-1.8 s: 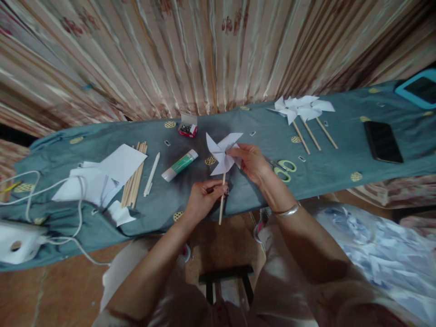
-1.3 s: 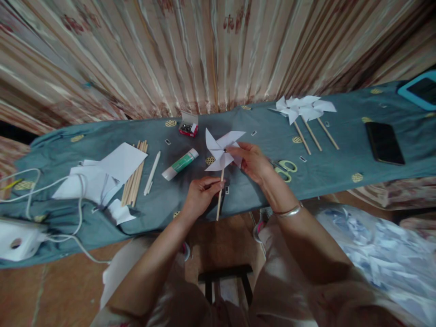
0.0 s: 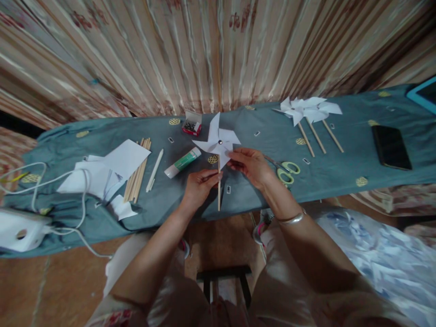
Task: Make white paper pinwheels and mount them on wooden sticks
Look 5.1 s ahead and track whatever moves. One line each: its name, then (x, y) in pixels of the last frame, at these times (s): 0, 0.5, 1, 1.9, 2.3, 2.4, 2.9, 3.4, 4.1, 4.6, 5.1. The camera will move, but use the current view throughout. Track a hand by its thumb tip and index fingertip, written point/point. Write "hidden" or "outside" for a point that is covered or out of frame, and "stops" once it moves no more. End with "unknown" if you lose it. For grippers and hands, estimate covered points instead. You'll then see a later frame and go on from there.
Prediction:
white paper pinwheel on wooden stick: (220, 154) (216, 152) (225, 159) (221, 155) (220, 154) (219, 154) (220, 154) (221, 154) (228, 159) (223, 155) (220, 154)
left hand: (226, 175)/(223, 173) (224, 172)/(221, 171) (229, 180)/(228, 178) (228, 175)/(225, 173) (228, 174)/(225, 172) (228, 174)/(225, 172) (229, 174)/(225, 171) (230, 174)/(226, 173) (235, 180)/(232, 179) (231, 176)/(228, 175) (231, 176)/(227, 175)
right hand: (224, 154)/(229, 156) (233, 143)/(236, 157) (243, 138)/(246, 145) (235, 148)/(240, 153) (230, 152)/(235, 157) (230, 153)/(235, 157) (225, 155)/(232, 163) (220, 158)/(227, 165) (243, 140)/(248, 147) (236, 146)/(242, 153) (231, 152)/(240, 161)

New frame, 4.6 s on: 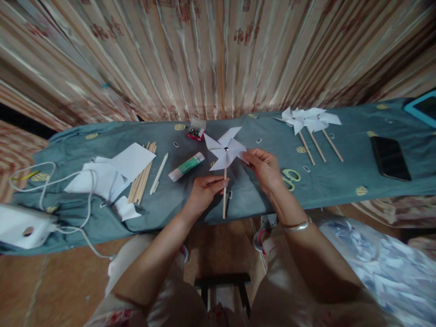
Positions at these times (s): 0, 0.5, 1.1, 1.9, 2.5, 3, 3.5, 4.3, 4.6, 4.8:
right hand: (240, 153)/(245, 160) (234, 158)/(242, 167) (227, 162)/(238, 170) (225, 163)/(234, 173) (251, 142)/(254, 156) (245, 149)/(248, 157) (239, 154)/(243, 162) (229, 161)/(236, 170) (228, 163)/(235, 172) (227, 164)/(234, 172)

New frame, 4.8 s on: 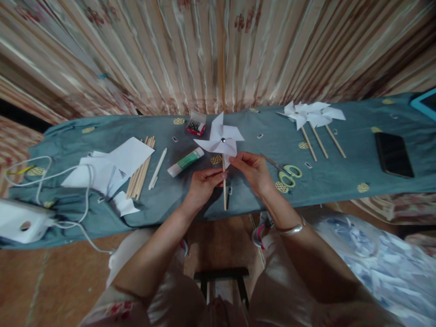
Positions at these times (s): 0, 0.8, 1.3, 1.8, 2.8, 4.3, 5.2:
white paper pinwheel on wooden stick: (223, 153) (219, 142) stops
white paper pinwheel on wooden stick: (301, 125) (301, 125) (301, 125) (301, 125) (306, 121) (300, 126) (308, 115)
left hand: (234, 173)/(229, 172) (230, 163)/(226, 161) stops
right hand: (227, 158)/(234, 168) (226, 167)/(229, 172) (273, 150)/(269, 153) (304, 145)/(310, 149) (314, 142)/(318, 146) (321, 139)/(328, 141) (316, 135)/(320, 138)

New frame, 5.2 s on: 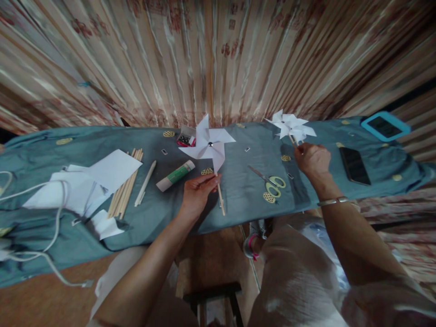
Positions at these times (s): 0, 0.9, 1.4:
right hand: (295, 150)/(299, 152) (255, 169)/(253, 169) (219, 195)/(222, 198)

